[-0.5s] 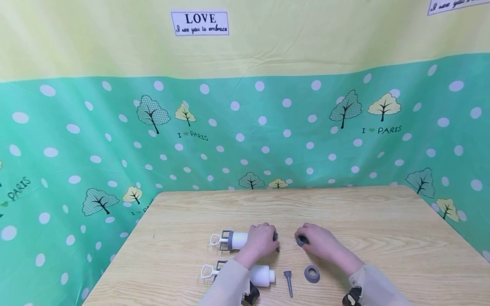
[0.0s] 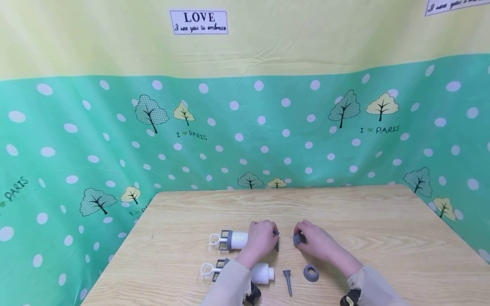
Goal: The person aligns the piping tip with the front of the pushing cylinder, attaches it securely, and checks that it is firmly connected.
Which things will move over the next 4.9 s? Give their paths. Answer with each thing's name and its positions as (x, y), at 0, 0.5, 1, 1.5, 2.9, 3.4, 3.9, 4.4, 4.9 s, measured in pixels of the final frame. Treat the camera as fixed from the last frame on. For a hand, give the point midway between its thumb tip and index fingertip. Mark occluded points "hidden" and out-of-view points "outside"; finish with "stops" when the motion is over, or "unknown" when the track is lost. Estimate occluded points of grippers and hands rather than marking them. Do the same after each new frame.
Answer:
white piping cylinder with plunger: (243, 241) (243, 241) (243, 241) (243, 241) (243, 241) (247, 240) (247, 240) (253, 234) (254, 233)
long gray piping tip: (277, 241) (279, 233) (279, 228) (283, 228) (284, 229) (285, 233) (285, 235) (287, 234) (290, 234)
gray coupler ring: (299, 240) (295, 238) (289, 233) (286, 231) (285, 229) (283, 233) stops
left hand: (275, 237) (274, 228) (273, 225) (278, 227) (278, 231) (259, 242) (257, 243) (264, 236) (267, 236)
right hand: (295, 243) (293, 238) (286, 237) (283, 236) (280, 233) stops

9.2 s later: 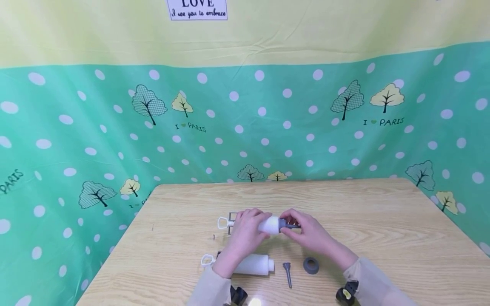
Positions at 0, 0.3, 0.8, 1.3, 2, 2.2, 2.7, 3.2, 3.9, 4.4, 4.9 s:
left hand: (269, 227) (270, 228) (269, 228) (270, 228) (268, 227) (266, 228) (266, 233) (266, 233) (284, 250) (286, 264) (286, 267)
right hand: (278, 226) (281, 223) (278, 230) (279, 226) (275, 227) (275, 228) (274, 233) (275, 233) (298, 240) (302, 263) (304, 268)

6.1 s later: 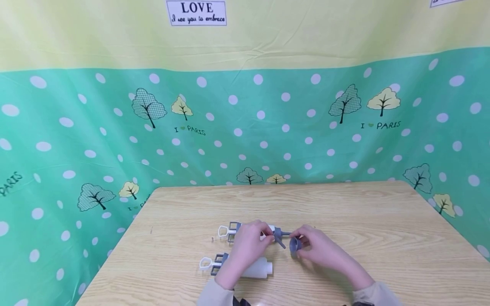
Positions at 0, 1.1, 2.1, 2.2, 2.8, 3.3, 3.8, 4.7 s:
white piping cylinder with plunger: (242, 267) (242, 267) (242, 267) (242, 267) (242, 267) (242, 267) (242, 267) (252, 252)
long gray piping tip: (279, 241) (282, 237) (286, 241) (286, 241) (287, 242) (286, 246) stops
gray coupler ring: (295, 247) (288, 241) (287, 240) (287, 240) (287, 242) (285, 246) stops
left hand: (271, 239) (277, 238) (284, 245) (284, 245) (278, 245) (260, 262) (256, 271) (266, 255)
right hand: (292, 248) (286, 244) (282, 245) (282, 245) (284, 245) (282, 250) stops

